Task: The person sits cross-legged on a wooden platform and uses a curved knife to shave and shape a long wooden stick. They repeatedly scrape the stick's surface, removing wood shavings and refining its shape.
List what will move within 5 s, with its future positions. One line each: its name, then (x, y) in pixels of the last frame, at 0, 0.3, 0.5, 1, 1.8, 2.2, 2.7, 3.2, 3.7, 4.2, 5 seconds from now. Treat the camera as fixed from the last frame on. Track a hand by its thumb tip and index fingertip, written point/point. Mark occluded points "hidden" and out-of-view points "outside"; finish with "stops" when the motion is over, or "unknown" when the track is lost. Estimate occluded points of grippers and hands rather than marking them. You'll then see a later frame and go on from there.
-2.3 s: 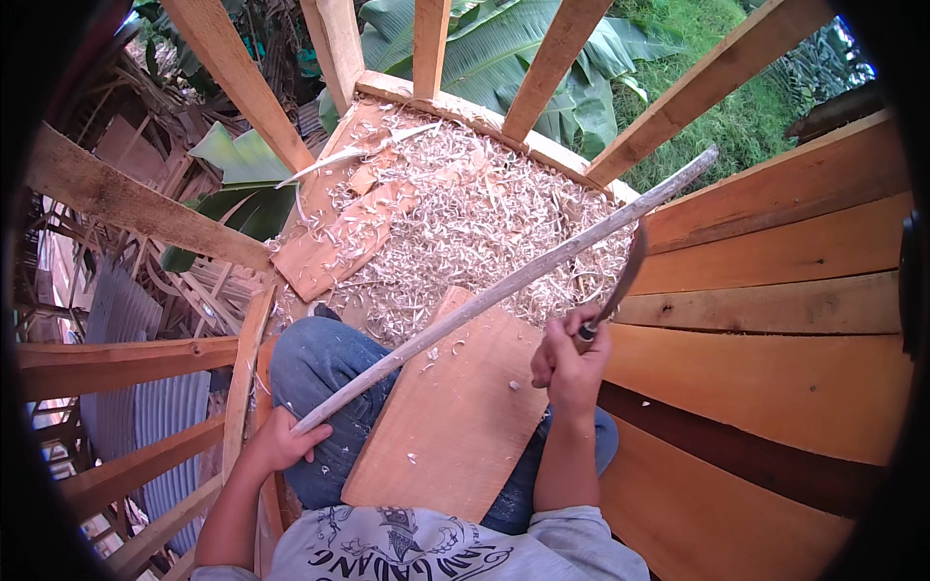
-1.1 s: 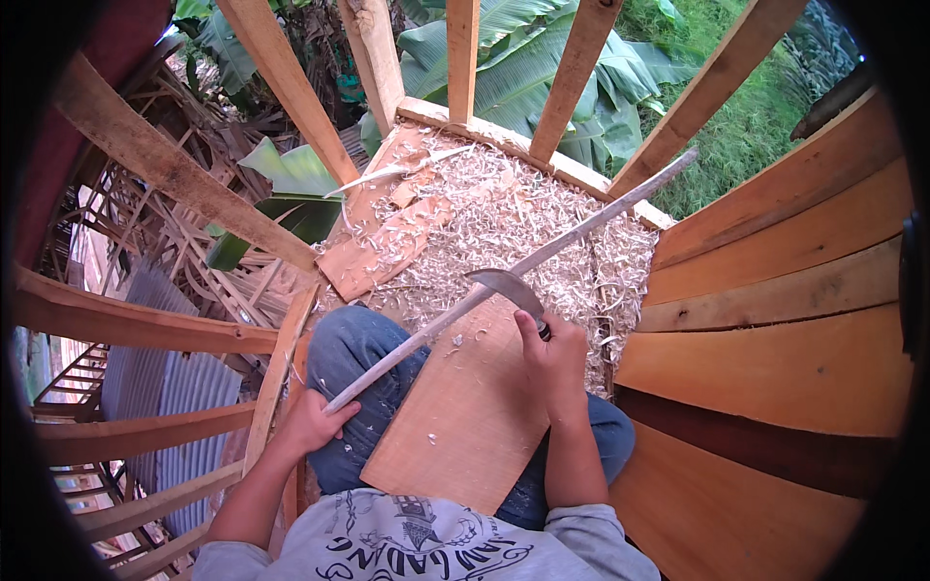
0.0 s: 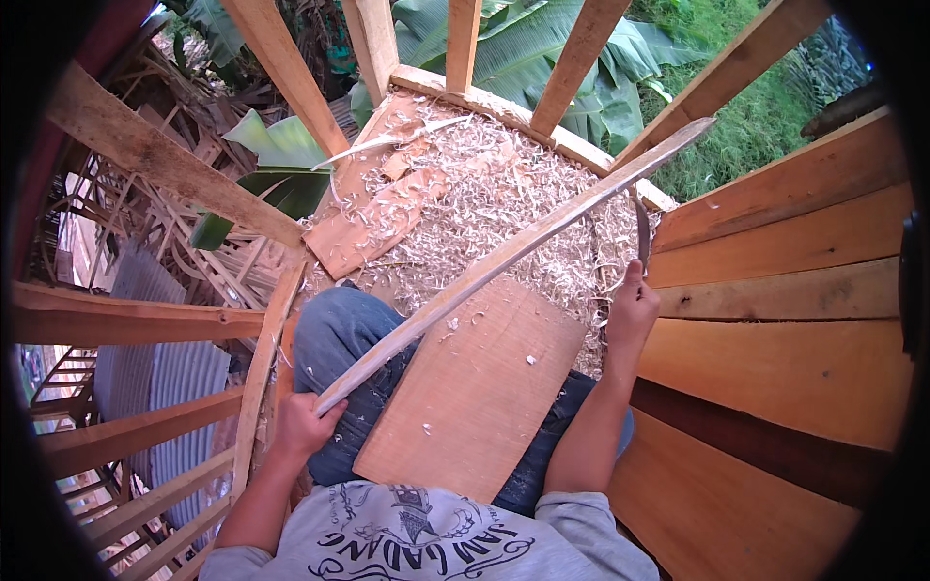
long wooden stick: (472, 280) (470, 285) (469, 287) (474, 288) (474, 285) (468, 298) (470, 294) (476, 287) (481, 297) (460, 296) (453, 302)
curved knife with wooden handle: (644, 247) (535, 286) (546, 281) (650, 247) (567, 270) (580, 268) (499, 301) (610, 275) (644, 263) (526, 289) (515, 290)
right hand: (628, 263)/(616, 300) (526, 297)/(543, 322) (529, 290)/(550, 307) (637, 266)/(624, 303) (553, 278)/(577, 298) (572, 274)/(591, 293) (492, 310)/(515, 326) (594, 287)/(594, 319) (636, 273)/(627, 314) (519, 297)/(543, 318) (506, 297)/(535, 318)

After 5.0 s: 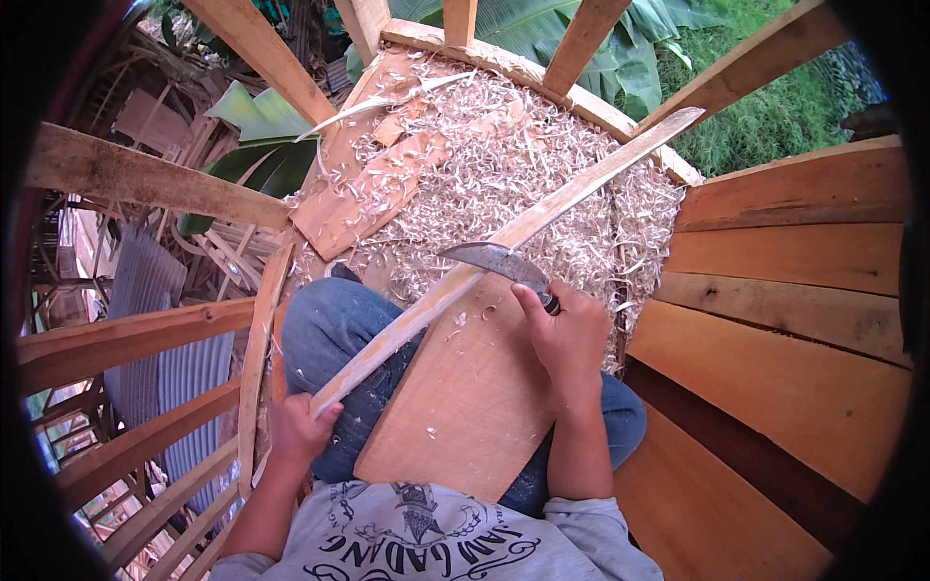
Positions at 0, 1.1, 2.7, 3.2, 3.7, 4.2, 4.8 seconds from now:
long wooden stick: (458, 283) (470, 273) (467, 310) (471, 309) (464, 296) (448, 300) (391, 376)
curved knife with wooden handle: (529, 277) (683, 238) (535, 321) (675, 208) (646, 208) (644, 275) (628, 301)
left hand: (345, 405)/(315, 418) (346, 408)/(312, 417) (349, 418)/(312, 430) (343, 411)/(314, 425) (336, 399)/(314, 422) (352, 407)/(326, 418) (361, 435)/(325, 406)
right hand: (519, 287)/(551, 310) (669, 256)/(651, 296) (533, 324)/(566, 344) (665, 230)/(657, 281) (642, 221)/(642, 269) (629, 288)/(626, 326) (608, 332)/(607, 329)

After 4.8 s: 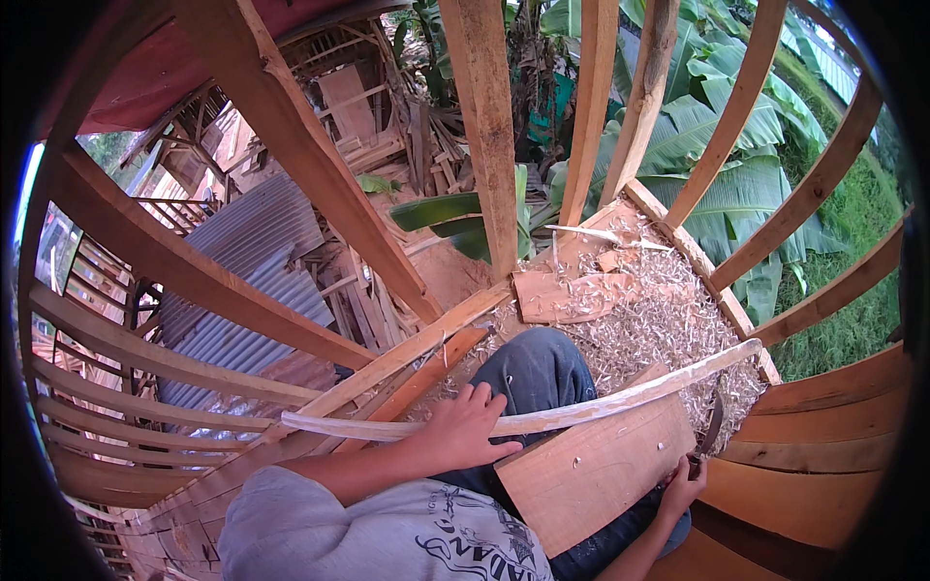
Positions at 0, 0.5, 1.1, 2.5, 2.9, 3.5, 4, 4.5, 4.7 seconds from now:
long wooden stick: (545, 420) (591, 410) stops
curved knife with wooden handle: (709, 439) (688, 456) (641, 378) (615, 348) (600, 334) (598, 339) (592, 354) (663, 445) (682, 466)
left hand: (518, 443)/(495, 411) (621, 510)/(619, 487) (580, 433)/(577, 409) (567, 404)/(569, 396) (558, 397)/(560, 393) (560, 399)/(558, 395) (546, 420)/(549, 409) (590, 491)/(597, 464) (618, 498)/(626, 479)
right hand: (688, 456)/(687, 456) (668, 465)/(667, 453) unknown

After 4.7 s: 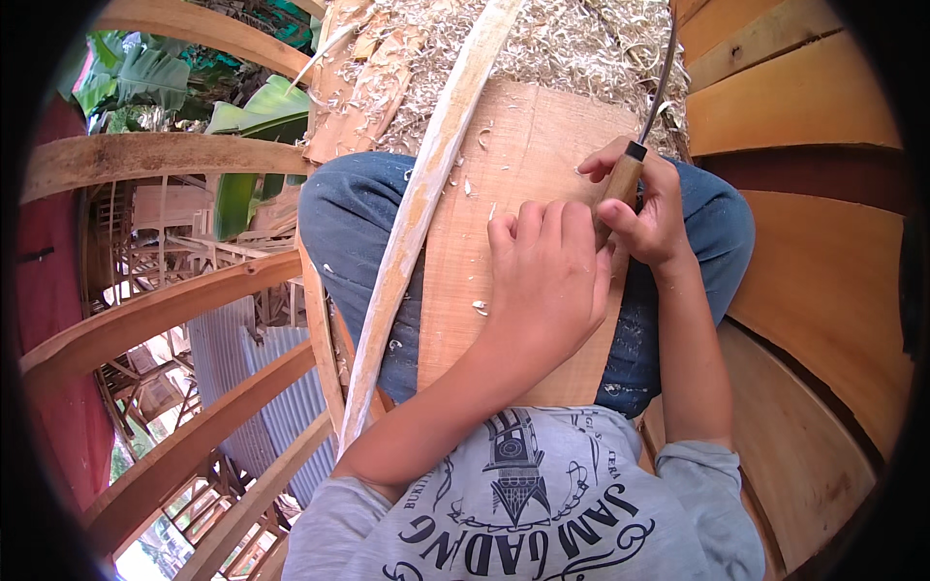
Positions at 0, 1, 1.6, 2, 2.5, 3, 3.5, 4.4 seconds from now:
long wooden stick: (418, 203) (406, 191) (433, 160) (477, 138) (490, 139) (467, 117) (447, 108) (453, 122)
curved knife with wooden handle: (644, 135) (594, 126) (559, 102) (526, 126) (639, 12) (515, 118) (623, 17) (483, 121)
left hand: (602, 252)/(583, 219) (374, 335)/(356, 329) (361, 335)/(359, 326) (376, 329)/(364, 331) (388, 325)/(366, 329) (386, 322)/(368, 328) (384, 318)/(364, 328) (373, 326)/(366, 319)
right hand: (594, 194)/(599, 163) (589, 149)/(600, 161) (533, 121)/(592, 142) (506, 143)/(567, 157) (635, 32)/(661, 83) (491, 132)/(556, 145) (627, 23)/(649, 82) (463, 138)/(528, 151)

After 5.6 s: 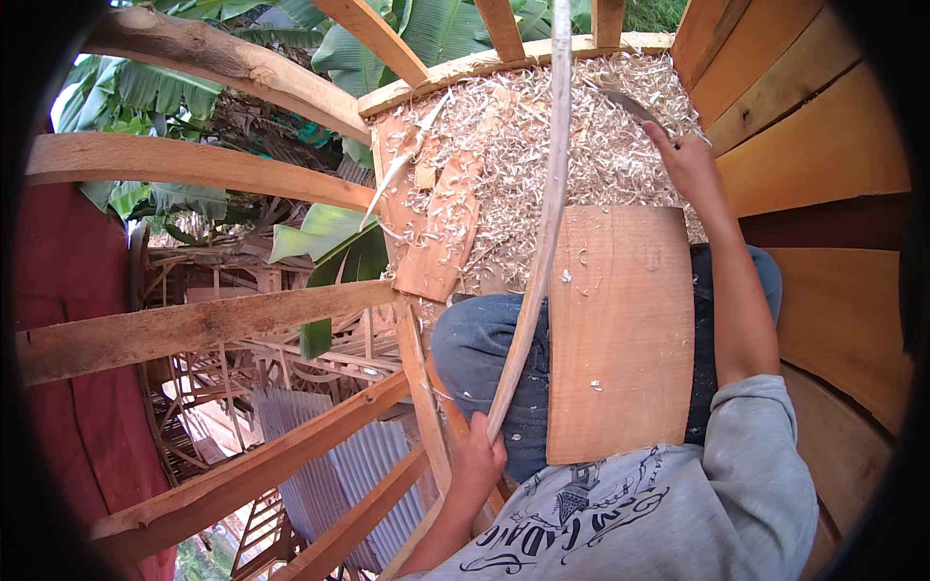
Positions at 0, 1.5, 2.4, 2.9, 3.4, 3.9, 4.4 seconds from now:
long wooden stick: (548, 240) (535, 241) (527, 232) (498, 213) (505, 202) (521, 208) (532, 202)
curved knife with wooden handle: (644, 116) (676, 124) (653, 145) (574, 219) (649, 61) (581, 135) (559, 249)
right hand: (633, 134)/(664, 178) (661, 137)/(694, 185) (648, 157)/(677, 199) (564, 242)/(613, 232) (647, 85)/(663, 140) (574, 162)/(616, 179) (565, 242)/(604, 230)

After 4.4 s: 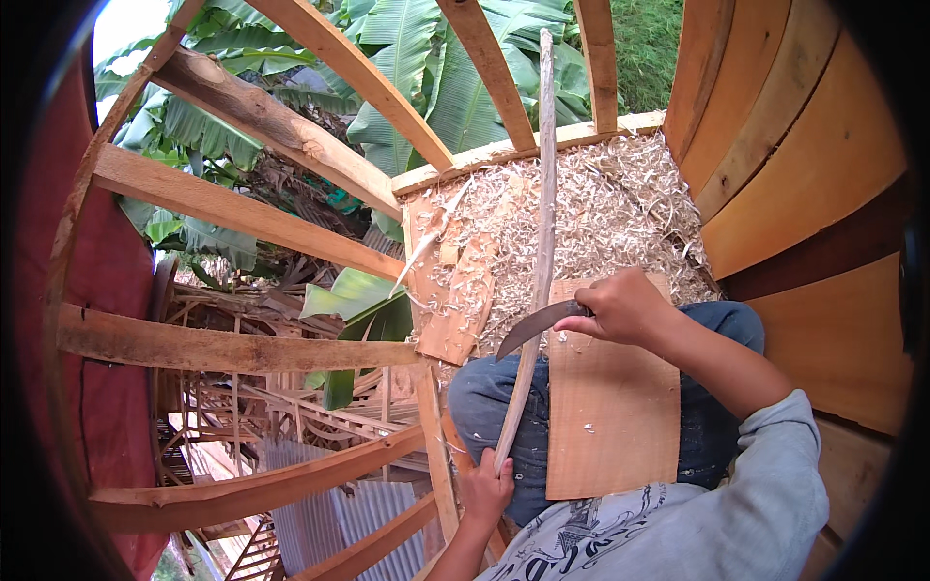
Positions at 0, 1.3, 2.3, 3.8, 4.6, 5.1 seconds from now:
long wooden stick: (543, 273) (544, 261) (550, 259) (539, 261) (523, 262) (523, 263)
curved knife with wooden handle: (559, 311) (571, 314) (563, 283) (597, 223) (586, 276) (576, 209)
right hand: (563, 304)/(599, 296) (580, 300)/(608, 286) (578, 278)/(601, 275) (603, 237)/(614, 242) (586, 292)/(626, 291) (564, 233)/(617, 238)

